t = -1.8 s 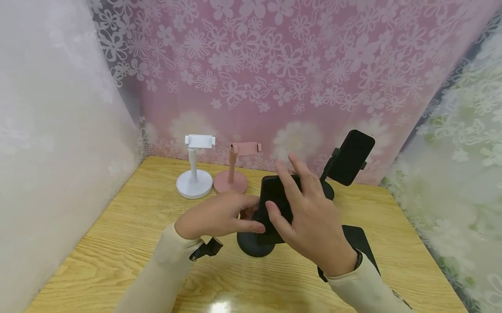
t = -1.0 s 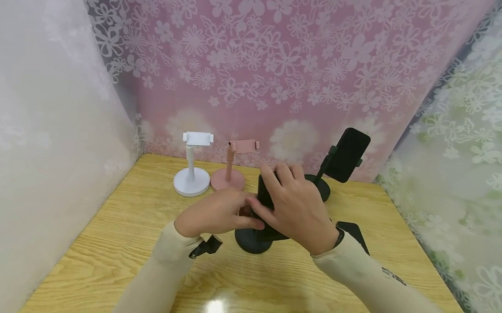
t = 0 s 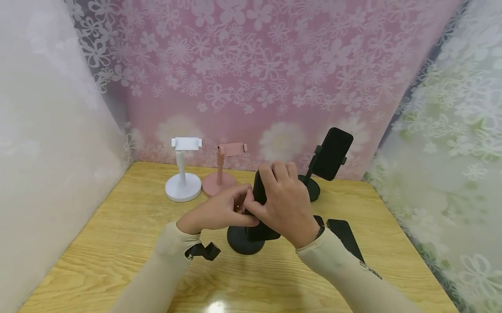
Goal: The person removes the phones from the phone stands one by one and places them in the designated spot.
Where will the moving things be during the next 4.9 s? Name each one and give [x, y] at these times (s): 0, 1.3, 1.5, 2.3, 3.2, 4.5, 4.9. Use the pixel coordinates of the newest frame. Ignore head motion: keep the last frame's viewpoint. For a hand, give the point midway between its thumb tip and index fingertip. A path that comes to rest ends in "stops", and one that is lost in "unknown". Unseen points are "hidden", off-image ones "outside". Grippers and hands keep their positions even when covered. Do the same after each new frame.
left hand: [258, 215] [260, 219] [259, 219] [260, 223] [268, 218] [263, 213] [263, 216]
right hand: [263, 182] [265, 187] [263, 186] [263, 191] [272, 187] [268, 183] [266, 183]

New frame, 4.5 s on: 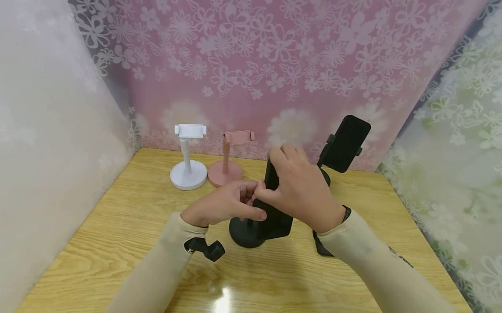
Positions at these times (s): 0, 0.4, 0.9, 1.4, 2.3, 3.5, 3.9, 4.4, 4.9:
black smartphone: [276, 201] [278, 204] [278, 207] [280, 210] [319, 251] [401, 240] [395, 245] [390, 244] [389, 244]
black phone stand: [248, 227] [248, 227] [250, 228] [251, 230] [257, 222] stops
left hand: [270, 210] [270, 212] [269, 212] [270, 212] [283, 208] stops
right hand: [276, 177] [274, 178] [276, 181] [274, 179] [320, 233] [387, 215] [372, 219] [367, 220] [365, 211]

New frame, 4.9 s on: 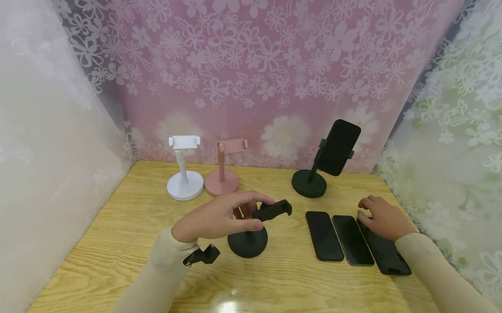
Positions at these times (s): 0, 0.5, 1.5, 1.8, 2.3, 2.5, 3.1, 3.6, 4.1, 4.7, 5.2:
black phone stand: [251, 228] [251, 229] [254, 227] [253, 228] [252, 228] [252, 228] [258, 230] [270, 202] [276, 180] [273, 169] [270, 168]
left hand: [273, 213] [270, 214] [271, 215] [262, 220] [259, 223] [260, 225] [267, 220] [284, 183] [283, 167] [275, 153] [268, 158]
right hand: [360, 213] [308, 223] [289, 247] [287, 246] [282, 246] [281, 246] [305, 244] [316, 242] [321, 239] [320, 236] [314, 229]

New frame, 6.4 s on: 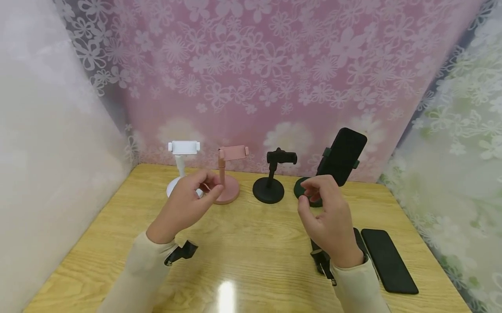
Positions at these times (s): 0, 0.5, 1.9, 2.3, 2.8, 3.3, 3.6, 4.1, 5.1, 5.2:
dark green phone stand: [318, 174] [318, 174] [318, 188] [318, 194] [318, 194] [286, 217] [273, 231] [244, 239] [233, 244] [233, 244]
black smartphone: [342, 156] [342, 156] [338, 165] [334, 163] [347, 159] [297, 179] [272, 190] [244, 209] [248, 227] [248, 227]
left hand: [227, 187] [227, 189] [231, 197] [232, 201] [233, 199] [238, 205] [239, 209] [234, 220] [234, 225] [233, 226]
right hand: [308, 191] [346, 174] [337, 169] [333, 167] [342, 166] [302, 189] [280, 203] [265, 232] [265, 223] [265, 223]

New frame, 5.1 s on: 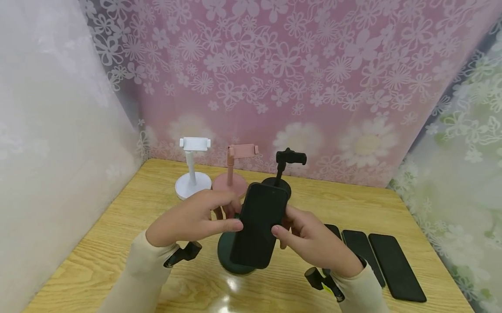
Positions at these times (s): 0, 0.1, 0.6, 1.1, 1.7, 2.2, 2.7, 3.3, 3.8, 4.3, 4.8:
left hand: [244, 222] [244, 223] [248, 225] [246, 227] [249, 226] [251, 225] [253, 226] [254, 227] [251, 228] [254, 227] [259, 227]
right hand: [275, 222] [275, 222] [277, 216] [284, 222] [287, 225] [293, 201] [270, 191] [254, 189] [255, 196] [258, 195] [260, 193]

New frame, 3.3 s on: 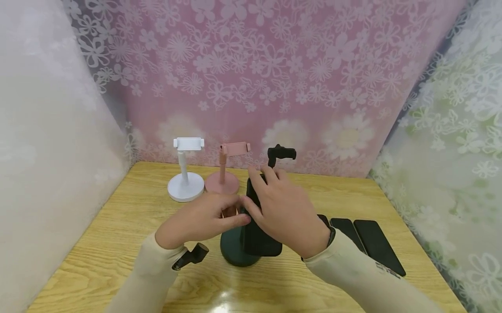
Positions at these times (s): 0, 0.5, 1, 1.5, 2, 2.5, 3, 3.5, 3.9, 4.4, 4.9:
left hand: [253, 219] [249, 220] [252, 219] [257, 218] [260, 215] [262, 213] [261, 219] [260, 217] stops
right hand: [251, 183] [252, 190] [255, 188] [256, 187] [257, 187] [254, 186] [253, 187] [257, 187] [255, 187] [257, 192] [260, 192]

